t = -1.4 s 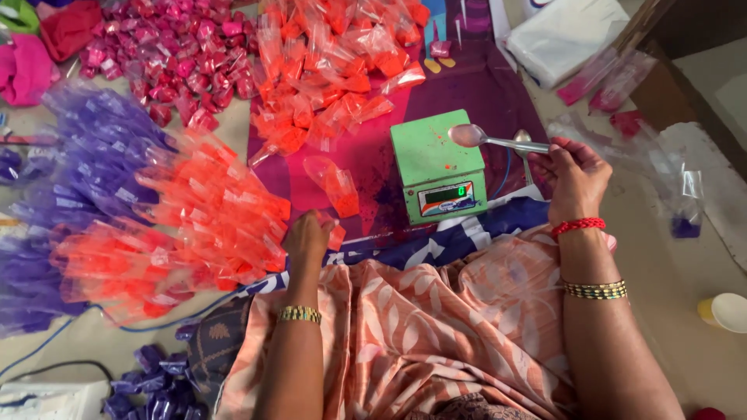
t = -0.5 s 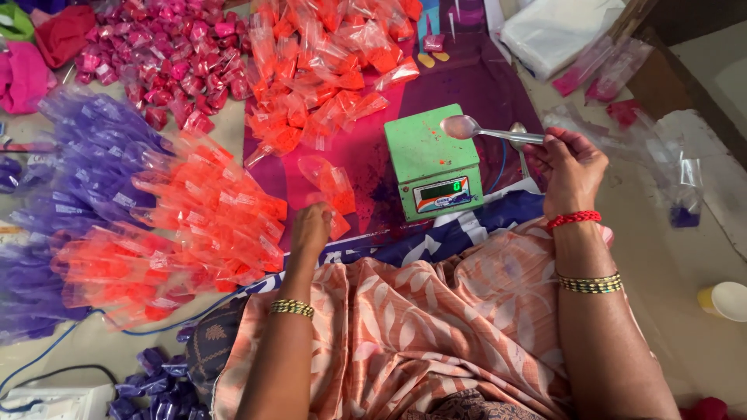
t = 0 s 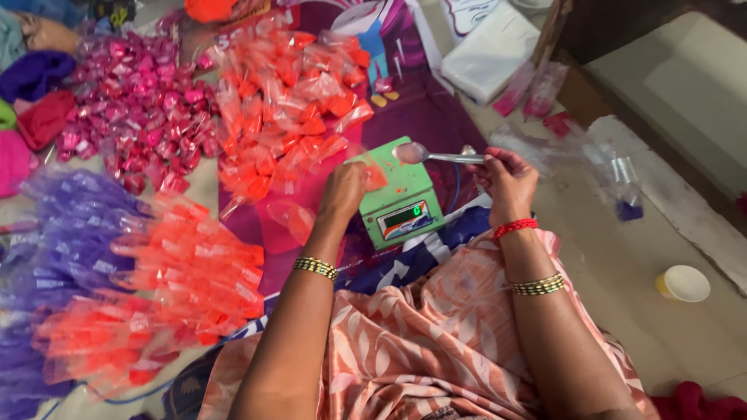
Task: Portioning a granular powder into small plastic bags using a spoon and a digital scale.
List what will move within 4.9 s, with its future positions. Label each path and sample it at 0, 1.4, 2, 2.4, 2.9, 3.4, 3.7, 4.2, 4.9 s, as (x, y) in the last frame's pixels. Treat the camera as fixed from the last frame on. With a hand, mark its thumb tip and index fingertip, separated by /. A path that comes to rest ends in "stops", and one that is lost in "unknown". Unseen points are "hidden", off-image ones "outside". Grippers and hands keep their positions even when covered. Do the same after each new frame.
large metal spoon: (441, 156) (454, 153) (456, 169) (460, 168) (464, 167) (456, 173) (435, 198) (324, 221) (314, 225)
small clear bag of orange powder: (369, 173) (347, 189) stops
open clear bag of orange powder: (302, 225) (302, 225) (302, 225) (302, 225) (302, 225) (302, 225) (302, 225) (302, 225) (317, 240)
left hand: (368, 171)/(362, 173) (372, 282)/(373, 272) (373, 286)/(371, 273) (373, 288)/(373, 275) (369, 289)/(372, 281) (377, 293)/(376, 280) (391, 293)/(390, 286) (413, 314)/(414, 309) (333, 257)/(331, 255)
right hand: (489, 156)/(487, 151) (513, 165)/(512, 156) (516, 189)/(518, 178) (522, 198)/(526, 187) (525, 200)/(533, 190) (528, 206)/(534, 193) (504, 219)/(507, 208) (344, 213)/(343, 204) (319, 221)/(312, 213)

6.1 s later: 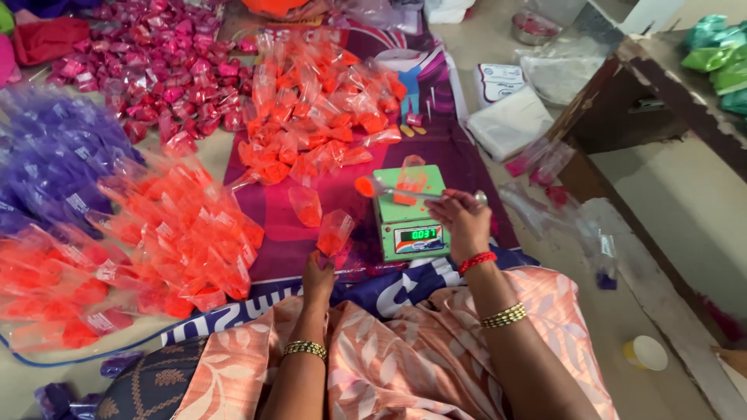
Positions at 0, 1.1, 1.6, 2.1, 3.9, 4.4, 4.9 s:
large metal spoon: (399, 192) (449, 155) (396, 183) (449, 157) (480, 175) (487, 177) (495, 179)
small clear bag of orange powder: (410, 182) (410, 182) (410, 182) (410, 182) (130, 296) (135, 309) (117, 292)
open clear bag of orange powder: (334, 234) (328, 229) (336, 222) (339, 213) (357, 220) stops
left hand: (331, 260)/(321, 250) (329, 261)/(323, 252) (332, 258)/(320, 245) (349, 224)/(346, 210) (130, 295)/(119, 291) (167, 318)/(102, 324) (146, 297)/(101, 299)
right hand: (445, 198)/(443, 196) (487, 170)/(488, 159) (440, 185)/(437, 179) (498, 178)/(497, 173) (523, 197)/(512, 191) unknown

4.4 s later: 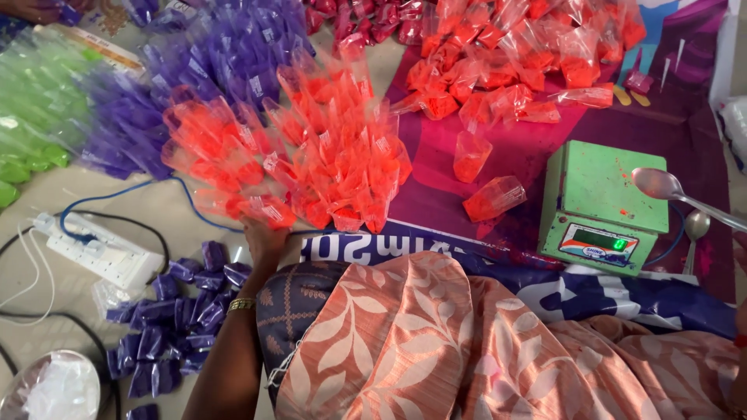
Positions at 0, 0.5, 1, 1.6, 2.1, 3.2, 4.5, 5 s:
large metal spoon: (696, 206) (708, 212) (695, 208) (701, 222) (706, 224) (676, 236) (678, 232) (665, 234)
small clear bag of orange powder: (267, 211) (257, 191) (264, 198) (264, 198) (264, 198) hidden hidden hidden
left hand: (288, 228)/(242, 214) (277, 203)/(245, 193) (439, 236)/(423, 214) (404, 209)/(384, 192) (390, 197)/(369, 180) (368, 171)/(370, 151) (447, 145)/(441, 147) (433, 123)/(427, 128)

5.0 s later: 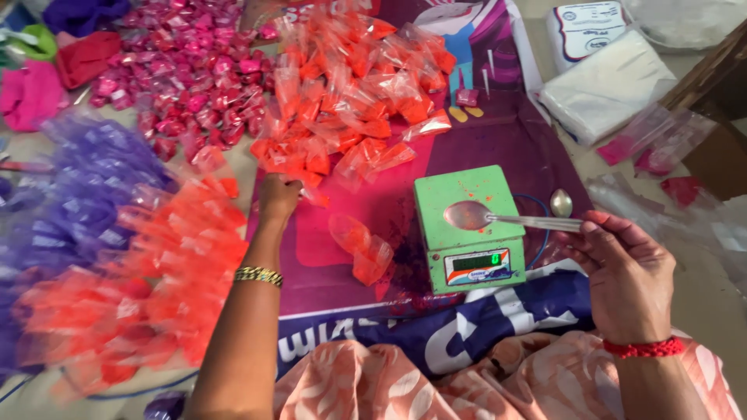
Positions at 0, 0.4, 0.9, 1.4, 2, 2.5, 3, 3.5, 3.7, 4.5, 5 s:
small clear bag of orange powder: (303, 187) (316, 263) (318, 272) (315, 274) (312, 274) (313, 281) (330, 269) (310, 252) (329, 273) (335, 260) (332, 259)
left hand: (297, 180)/(295, 186) (309, 245)/(303, 242) (310, 266)/(293, 256) (299, 272)/(274, 259) (300, 270)/(293, 264) (316, 268)/(310, 271) (326, 273)/(322, 273) (318, 253)/(315, 252) (328, 271)/(326, 272) (338, 263)/(336, 259) (326, 256)/(328, 252)
right hand: (595, 230)/(590, 217) (587, 220)/(584, 211) (593, 217)/(591, 209) (592, 214)/(589, 207) (595, 214)/(590, 207) (592, 215)/(588, 208) (599, 216)/(596, 209) stops

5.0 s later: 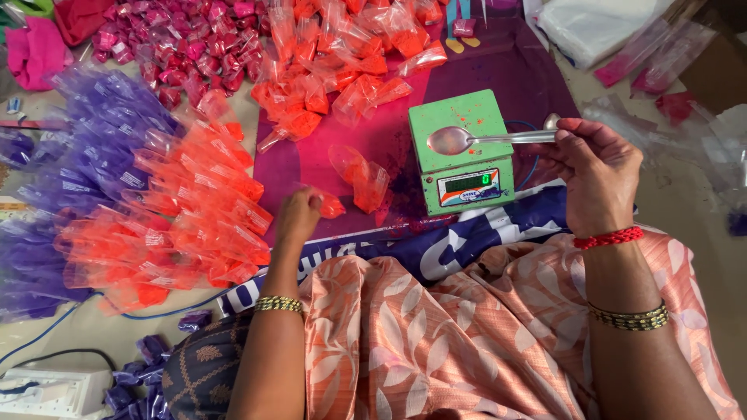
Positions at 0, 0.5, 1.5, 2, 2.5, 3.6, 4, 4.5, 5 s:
large metal spoon: (490, 139) (490, 139) (512, 110) (501, 107) (422, 140) (363, 183) (380, 179) (419, 129) (466, 69)
open clear bag of orange powder: (370, 188) (370, 188) (370, 188) (370, 188) (370, 188) (353, 196) (352, 197) (359, 190) (361, 191)
small clear bag of orange powder: (326, 204) (329, 215) (422, 117) (409, 102) stops
left hand: (318, 199)/(320, 197) (327, 205)/(326, 205) (398, 110)/(389, 97) (323, 232)/(322, 226) (356, 224)/(351, 213) (358, 209)/(356, 194) (358, 210)/(357, 194) (364, 206)/(347, 191) (368, 209)/(350, 193)
right hand: (565, 130)/(561, 125) (566, 130)/(561, 124) (595, 118)/(594, 110) (577, 119)/(577, 111) (476, 128)/(472, 123) (380, 172)/(374, 166) (411, 161)/(407, 159) (481, 122)/(476, 120) (529, 53)/(527, 49)

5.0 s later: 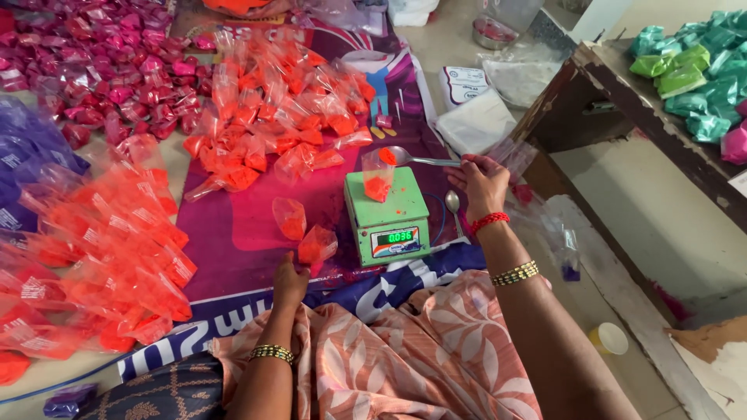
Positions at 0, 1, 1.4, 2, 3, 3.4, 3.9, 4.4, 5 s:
large metal spoon: (423, 161) (424, 153) (411, 164) (379, 212) (336, 240) (339, 238) (388, 191) (429, 145) (416, 158)
left hand: (306, 267)/(289, 251) (313, 266)/(296, 249) (314, 265)/(298, 249) (312, 262)/(303, 250) (312, 265)/(308, 252) (312, 264)/(306, 251) (313, 262)/(299, 245) stops
right hand: (466, 159)/(463, 157) (466, 150)/(464, 146) (434, 168)/(423, 161) (417, 204)/(414, 195) (354, 232)/(352, 227) (370, 229)/(365, 225) (440, 199)/(436, 195) (474, 143)/(474, 139) (442, 159)/(436, 151)

